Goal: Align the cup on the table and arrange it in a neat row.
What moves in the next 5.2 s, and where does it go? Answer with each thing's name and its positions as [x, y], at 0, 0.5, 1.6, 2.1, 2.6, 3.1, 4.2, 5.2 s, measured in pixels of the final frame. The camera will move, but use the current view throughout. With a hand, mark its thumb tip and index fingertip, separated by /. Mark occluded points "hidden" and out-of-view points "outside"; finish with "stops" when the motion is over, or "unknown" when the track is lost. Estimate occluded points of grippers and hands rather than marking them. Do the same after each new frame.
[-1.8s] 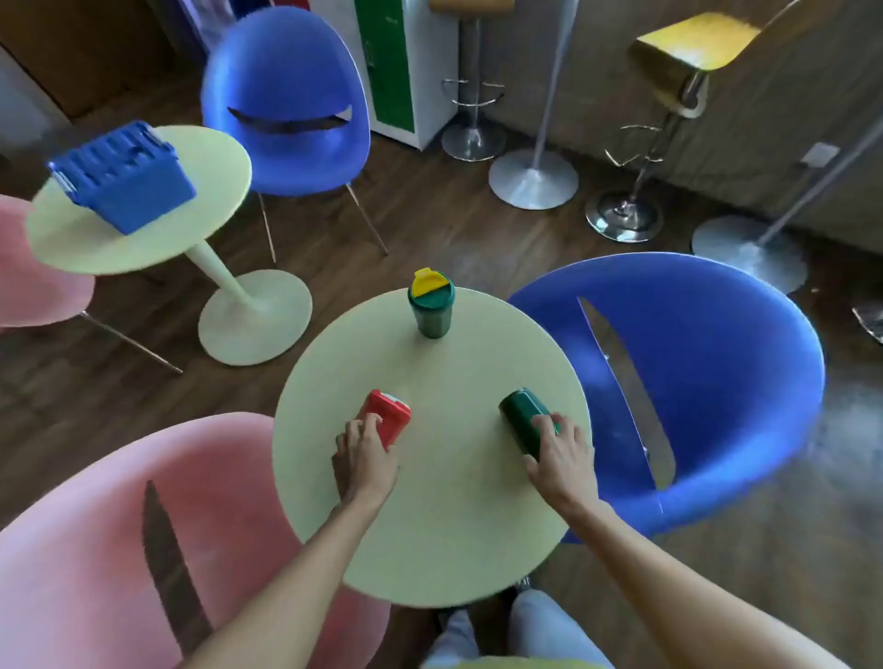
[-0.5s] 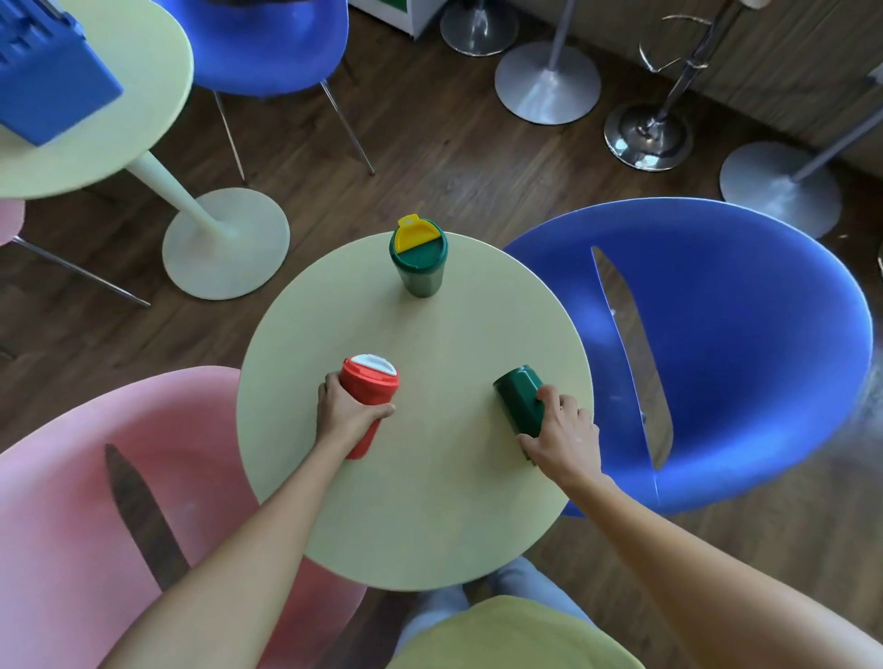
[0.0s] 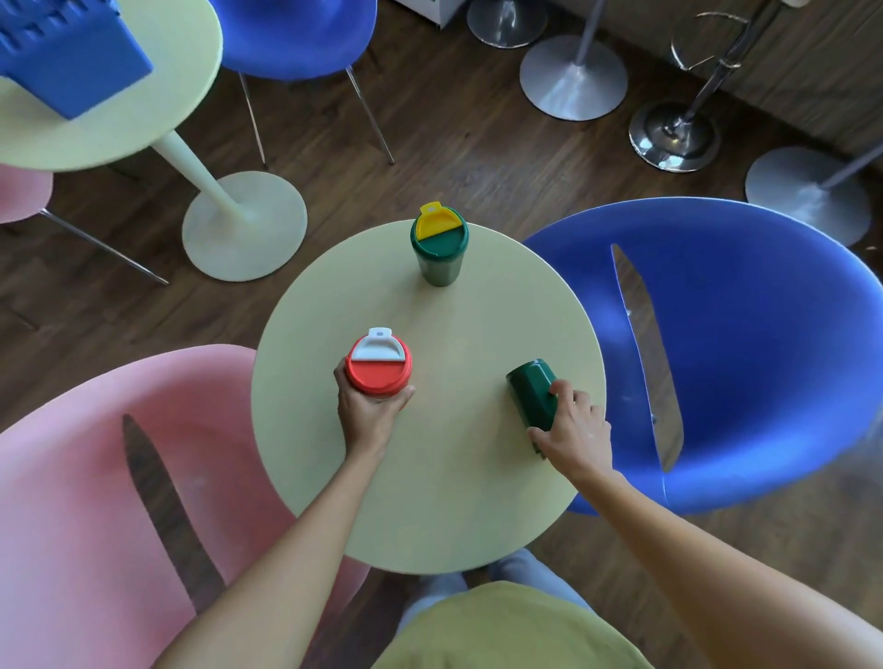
red cup with white lid flap: [378, 371] [384, 391] [392, 395] [390, 398] [395, 406] [395, 407] [401, 408] [403, 410]
green cup with yellow lid flap: [537, 396] [537, 397] [537, 399] [537, 399] [539, 400] [522, 399] [471, 396] [464, 397]
left hand: [412, 391]/[359, 359] [418, 419]/[362, 353] [354, 422]/[405, 364] [420, 430]/[367, 365] [424, 431]/[371, 380] [421, 432]/[371, 379] [422, 438]/[377, 377] [426, 439]/[381, 379]
right hand: [536, 428]/[555, 394] [535, 432]/[554, 396] [532, 431]/[555, 395] [531, 430]/[555, 394] [530, 444]/[556, 395] [518, 444]/[543, 385] [463, 432]/[479, 361] [451, 433]/[470, 362]

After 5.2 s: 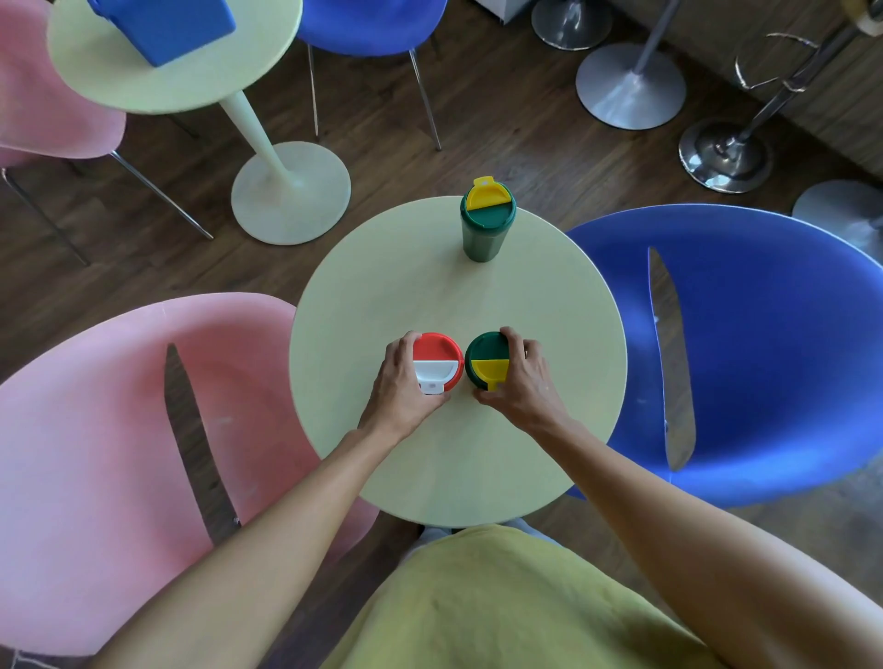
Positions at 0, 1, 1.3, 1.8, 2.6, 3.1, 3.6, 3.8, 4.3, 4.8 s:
green cup with yellow lid flap: [486, 221] [483, 218] [482, 221] [476, 249] [462, 303] [460, 310] [460, 313] [459, 312] [465, 308] [465, 308]
left hand: [452, 394]/[417, 332] [433, 367]/[414, 342] [432, 365]/[413, 341] [431, 365]/[412, 341] [432, 365]/[412, 341] [434, 366]/[410, 341] [433, 366]/[411, 341] [435, 365]/[411, 342] [438, 326]/[429, 310] [739, 389]/[740, 370]
right hand: [476, 393]/[502, 330] [482, 227]/[493, 178] [459, 230]/[465, 179] [464, 267]/[465, 221] [447, 293]/[449, 270] [475, 288]/[444, 278] [474, 288]/[443, 279] [472, 286]/[441, 269] [501, 317]/[510, 291] [807, 426]/[809, 405]

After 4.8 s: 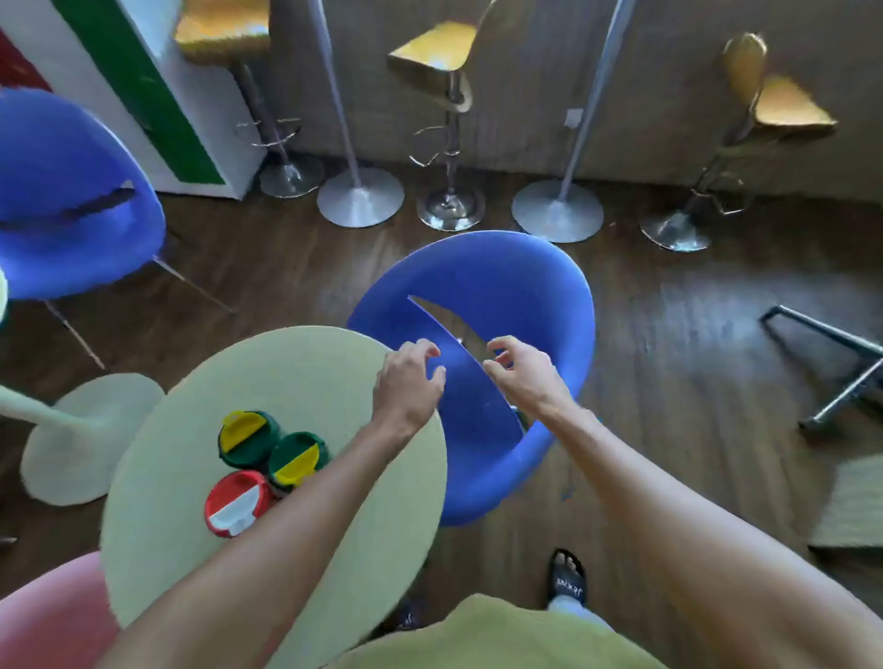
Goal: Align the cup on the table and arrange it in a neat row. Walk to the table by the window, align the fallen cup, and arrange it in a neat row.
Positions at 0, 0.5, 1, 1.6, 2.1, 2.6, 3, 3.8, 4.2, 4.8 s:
left hand: [438, 368]/[435, 354] [703, 298]/[695, 291] [703, 126]/[696, 128] outside outside outside outside outside outside outside
right hand: [485, 363]/[487, 348] [746, 297]/[738, 292] [737, 117]/[731, 118] outside outside outside outside outside outside outside

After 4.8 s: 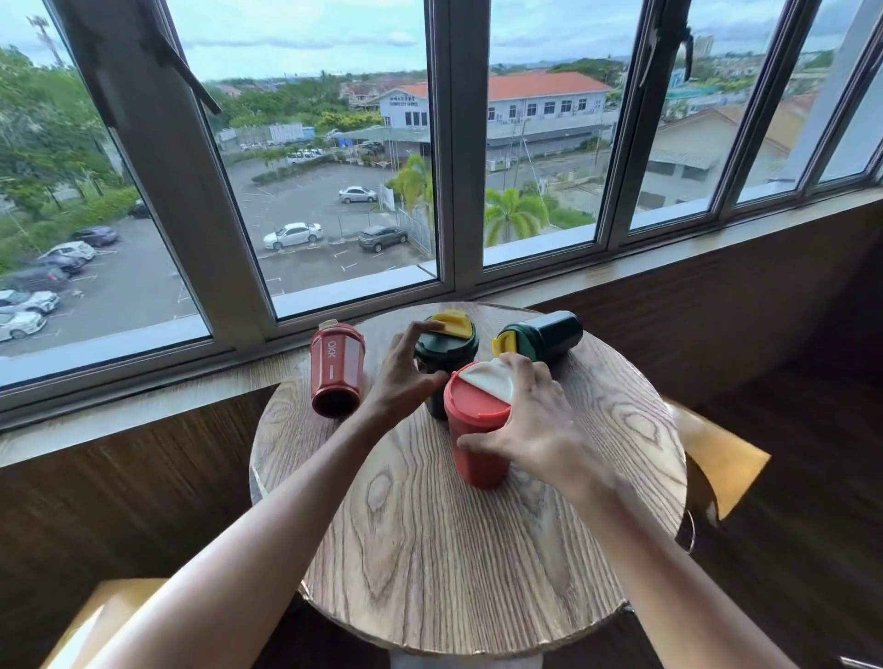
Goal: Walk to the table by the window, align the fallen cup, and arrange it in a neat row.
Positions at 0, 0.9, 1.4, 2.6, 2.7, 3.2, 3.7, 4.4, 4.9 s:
red cup with white lid flap: [480, 425] [482, 417] [477, 413] [484, 407] stops
green cup with yellow lid flap: [446, 361] [450, 360] [450, 359] [451, 359] [452, 360] [452, 359] [451, 344] stops
left hand: [448, 377]/[448, 333] [429, 355]/[446, 332] [435, 346]/[449, 334] [440, 343]/[445, 332] [439, 344]/[447, 333] [450, 347]/[450, 330] [432, 333]/[425, 318] [483, 347]/[465, 328] [489, 357]/[469, 339]
right hand: [458, 442]/[496, 350] [481, 435]/[475, 361] [452, 421]/[486, 356] [455, 414]/[499, 360] [456, 415]/[502, 360] [457, 419]/[504, 358] [518, 374]/[525, 351] [541, 362]/[513, 319] [550, 365]/[518, 325]

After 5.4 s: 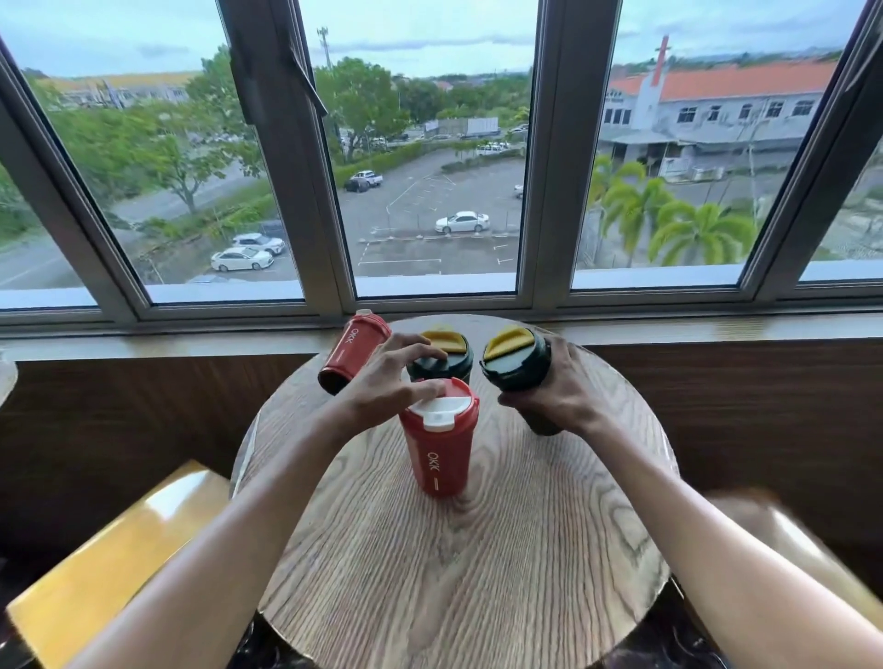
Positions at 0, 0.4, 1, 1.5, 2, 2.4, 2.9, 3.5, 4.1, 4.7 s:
green cup with yellow lid flap: [526, 375] [516, 383] [505, 383] [503, 367] stops
red cup with white lid flap: [353, 350] [353, 350] [353, 350] [353, 350] [353, 350] [361, 349] [360, 352] [346, 358] [352, 421] [352, 425]
left hand: [446, 386]/[449, 363] [444, 386]/[448, 361] [444, 385]/[448, 360] [442, 383]/[444, 360] [438, 380]/[439, 361] [357, 350]/[348, 339] [374, 350]/[338, 346] [369, 355]/[332, 351] [387, 434]/[321, 410] [383, 455]/[333, 419]
right hand: [503, 403]/[534, 348] [487, 393]/[531, 348] [482, 400]/[518, 350] [502, 416]/[536, 346] [506, 388]/[508, 363] [474, 368]/[488, 346] [417, 389]/[427, 364] [419, 391]/[426, 369] [421, 391]/[427, 375] [427, 428]/[463, 380]

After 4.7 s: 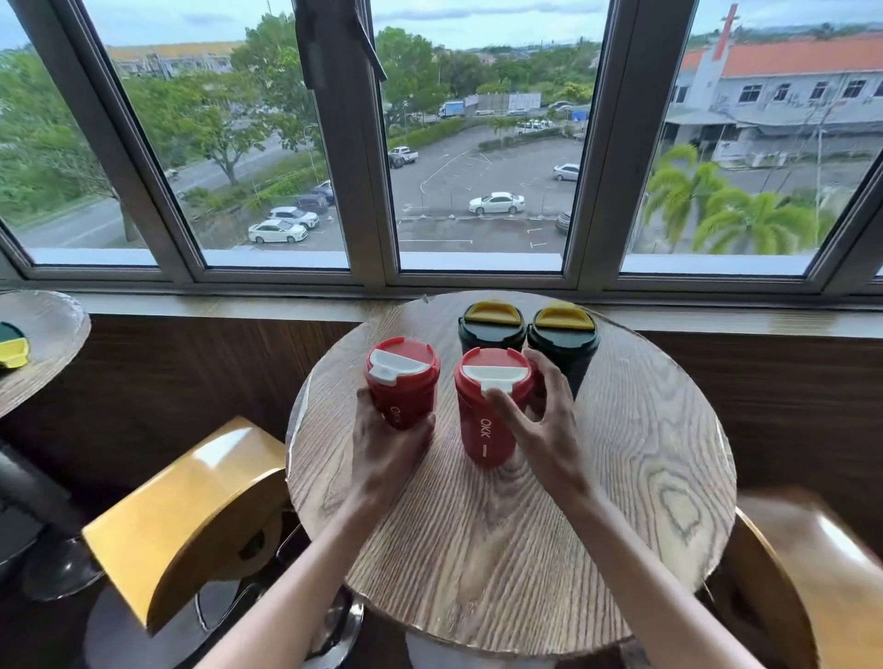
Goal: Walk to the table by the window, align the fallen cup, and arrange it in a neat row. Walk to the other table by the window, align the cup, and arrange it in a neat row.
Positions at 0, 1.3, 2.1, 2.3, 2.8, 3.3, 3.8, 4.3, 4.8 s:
red cup with white lid flap: [493, 406] [565, 410] [567, 411] [564, 417] [564, 417] hidden hidden hidden hidden
red cup with white lid flap: [403, 389] [484, 399] [488, 400] [484, 403] [484, 403] hidden hidden hidden hidden
left hand: [435, 419]/[387, 381] [525, 427]/[457, 388] [537, 428]/[457, 385] [540, 424]/[458, 371] [406, 371]/[366, 339] outside outside outside outside
right hand: [487, 393]/[520, 351] [539, 439]/[584, 392] [545, 448]/[580, 393] [561, 426]/[602, 363] [466, 346]/[462, 317] outside outside outside outside

